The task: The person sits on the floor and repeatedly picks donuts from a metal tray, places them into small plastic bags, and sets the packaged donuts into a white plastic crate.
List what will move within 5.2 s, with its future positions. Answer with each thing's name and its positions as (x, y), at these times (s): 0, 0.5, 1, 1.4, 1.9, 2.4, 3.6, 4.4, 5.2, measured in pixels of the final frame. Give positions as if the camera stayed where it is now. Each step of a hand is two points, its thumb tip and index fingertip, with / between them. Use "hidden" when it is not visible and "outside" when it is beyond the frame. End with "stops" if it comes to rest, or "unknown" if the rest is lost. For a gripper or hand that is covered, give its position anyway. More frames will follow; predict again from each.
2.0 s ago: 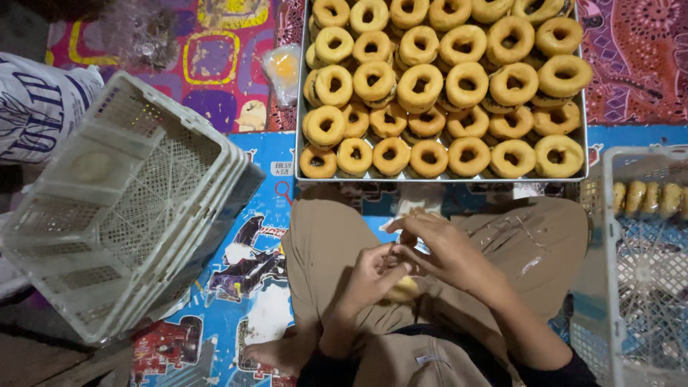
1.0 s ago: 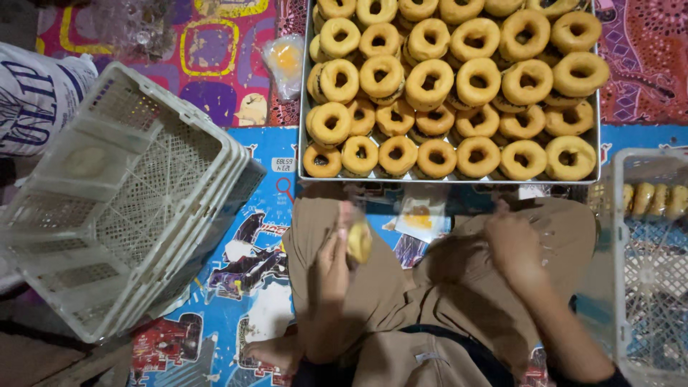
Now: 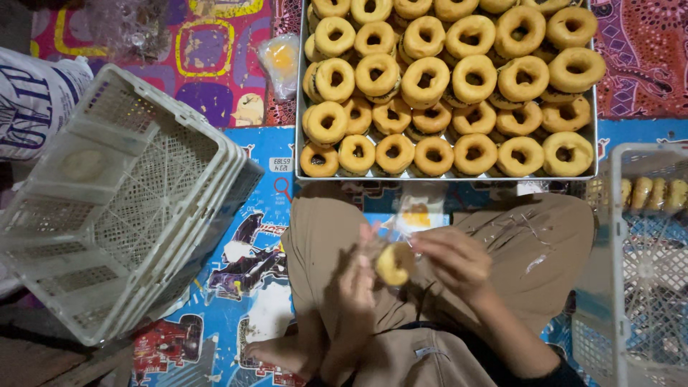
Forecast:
ring donut with sprinkles: (393, 264) (363, 240) (368, 270) (358, 264) (341, 244) hidden (375, 202) stops
ring donut with sprinkles: (326, 121) (326, 121) (326, 121) (326, 121) (326, 121) (326, 121) (305, 126) (340, 227) (415, 308)
clear plastic bag with yellow logo: (390, 256) (363, 240) (367, 272) (358, 261) (341, 247) hidden (375, 202) stops
clear plastic bag with yellow logo: hidden hidden hidden hidden hidden hidden (266, 229) (333, 220) (413, 305)
left hand: (356, 258)/(364, 228) (361, 261)/(331, 232) (340, 234)/(347, 242) (335, 225)/(339, 230) (323, 250)/(319, 250) (371, 184)/(369, 182) (235, 231)/(249, 222) (315, 220)/(325, 191) (400, 282)/(403, 276)
right hand: (421, 247)/(415, 240) (377, 264)/(380, 211) (387, 228)/(379, 233) (371, 215)/(367, 221) (372, 249)/(368, 256) (418, 200)/(425, 186) (315, 134)/(313, 117) (372, 248)/(380, 224) (415, 283)/(398, 258)

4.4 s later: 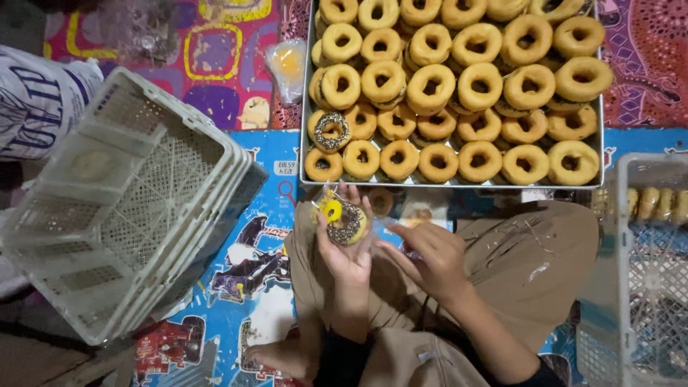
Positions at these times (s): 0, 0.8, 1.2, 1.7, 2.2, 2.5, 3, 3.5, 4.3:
ring donut with sprinkles: (346, 224) (418, 304) (384, 272) (389, 251) (366, 245) (355, 243) (367, 222) (379, 202) (379, 202)
clear plastic bag with yellow logo: (340, 217) (418, 301) (385, 269) (390, 251) (367, 244) (355, 245) (368, 223) (379, 202) (379, 202)
clear plastic bag with yellow logo: hidden hidden hidden hidden hidden hidden hidden (442, 229) (283, 229)
left hand: (322, 216)/(331, 188) (404, 279)/(408, 274) (380, 274)/(381, 253) (376, 249)/(344, 217) (342, 222)/(344, 225) (334, 247)/(332, 255) (374, 201)/(370, 190) (439, 229)/(443, 226) (260, 225)/(266, 211)
right hand: (378, 245)/(387, 220) (421, 279)/(404, 253) (466, 219)/(462, 209) (385, 258)/(394, 209) (389, 222)/(386, 226) (373, 255)/(371, 266) (420, 208)/(427, 192) (441, 250)/(436, 239) (321, 152)/(347, 123)

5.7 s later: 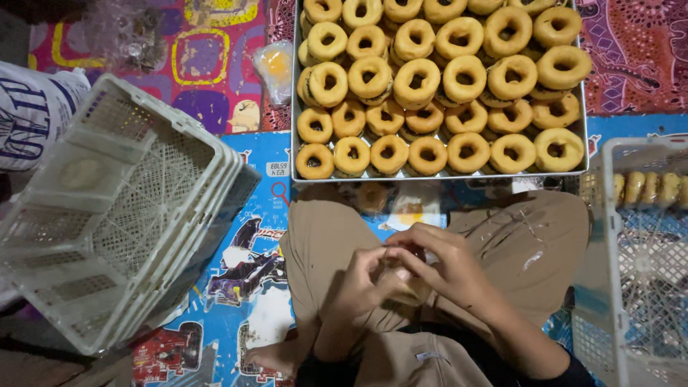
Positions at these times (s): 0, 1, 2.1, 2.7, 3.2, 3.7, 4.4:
ring donut with sprinkles: (402, 284) (371, 245) (352, 240) (429, 245) (502, 249) (633, 209) (632, 228)
clear plastic bag with yellow logo: (400, 277) (369, 243) (352, 242) (432, 242) (507, 242) (634, 209) (632, 228)
left hand: (399, 262)/(410, 248) (351, 235)/(355, 212) (334, 242)/(333, 245) (374, 191)/(373, 187) (419, 246)/(425, 234) (383, 226)/(385, 216) (399, 218)/(385, 210)
right hand: (398, 257)/(395, 246) (481, 231)/(474, 187) (364, 251)/(367, 257) (380, 198)/(390, 193) (511, 246)/(518, 228) (624, 211)/(672, 199) (484, 217)/(488, 207)

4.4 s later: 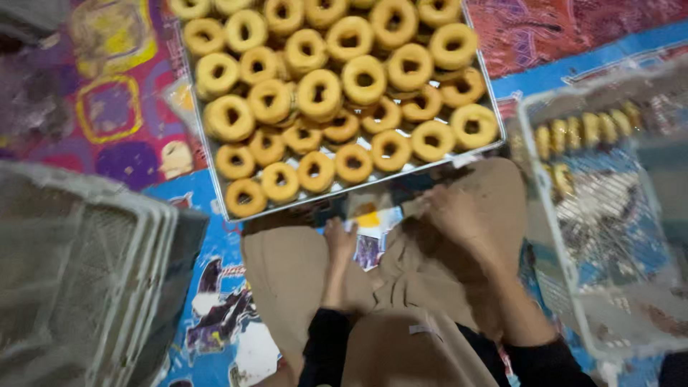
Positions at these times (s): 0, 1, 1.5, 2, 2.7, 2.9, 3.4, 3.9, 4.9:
ring donut with sprinkles: (432, 140) (432, 140) (432, 140) (427, 179) (350, 233) (356, 230) (369, 254) (334, 268) (292, 255)
clear plastic bag with yellow logo: hidden (375, 223) (356, 229) (340, 228) (339, 230) (344, 233) (361, 263) (332, 276) (291, 259)
left hand: (356, 223)/(341, 217) (380, 225)/(385, 220) (337, 215)/(344, 215) (314, 222)/(329, 214) (331, 231)/(324, 206) (349, 235)/(334, 214) (356, 286)/(354, 280) (335, 300)/(330, 293) (281, 262)/(281, 271)
right hand: (430, 208)/(432, 197) (388, 238)/(378, 227) (410, 210)/(421, 198) (418, 205)/(449, 145) (360, 261)/(360, 226) (357, 264)/(360, 247) (389, 259)/(379, 252) (365, 287)/(351, 282) (356, 220)/(354, 230)

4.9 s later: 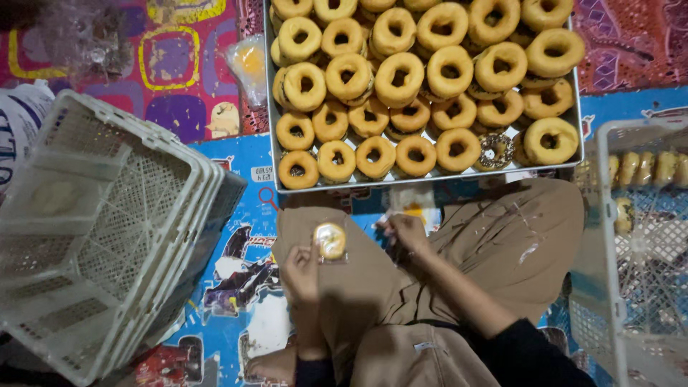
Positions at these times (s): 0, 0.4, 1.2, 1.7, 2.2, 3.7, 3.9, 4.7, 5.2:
ring donut with sprinkles: (329, 240) (342, 226) (371, 195) stops
ring donut with sprinkles: (550, 141) (550, 141) (550, 141) (541, 131) (435, 257) (449, 245) (443, 244) (397, 226) (459, 299)
clear plastic bag with yellow logo: (329, 243) (342, 228) (371, 195) stops
clear plastic bag with yellow logo: hidden hidden (422, 216) (386, 214) (395, 210) (401, 218) (408, 223) (403, 234) (454, 290)
left hand: (319, 244)/(317, 253) (356, 175)/(358, 176) (400, 206)/(400, 194) (372, 206)/(376, 200) (386, 208)/(395, 200) (418, 235)/(375, 207) (428, 248)/(366, 206) (409, 240)/(416, 222) (437, 265)/(448, 260)
right hand: (392, 214)/(388, 225) (407, 188)/(410, 184) (430, 256)/(422, 233) (522, 148)/(560, 123) (441, 276)/(455, 248) (454, 266)/(467, 241) (450, 262)/(469, 235) (444, 286)/(463, 298) (445, 268)/(448, 250)

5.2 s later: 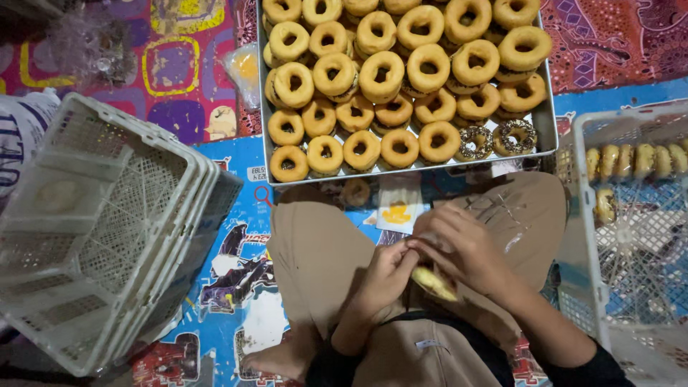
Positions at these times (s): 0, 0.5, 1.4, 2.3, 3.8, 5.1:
ring donut with sprinkles: (434, 283) (408, 279) (366, 261) hidden (355, 193) (355, 193)
clear plastic bag with yellow logo: (430, 274) (408, 276) (366, 259) hidden (355, 193) (355, 193)
left hand: (415, 253)/(426, 248) (391, 262)/(392, 264) (344, 222)/(348, 231) (343, 198)/(341, 186) (328, 218)/(335, 205) (337, 220)/(349, 203)
right hand: (416, 249)/(418, 231) (418, 254)/(419, 237) (375, 226)/(369, 226) (399, 205)/(403, 195) (443, 150)/(461, 115) (382, 251)/(374, 238)

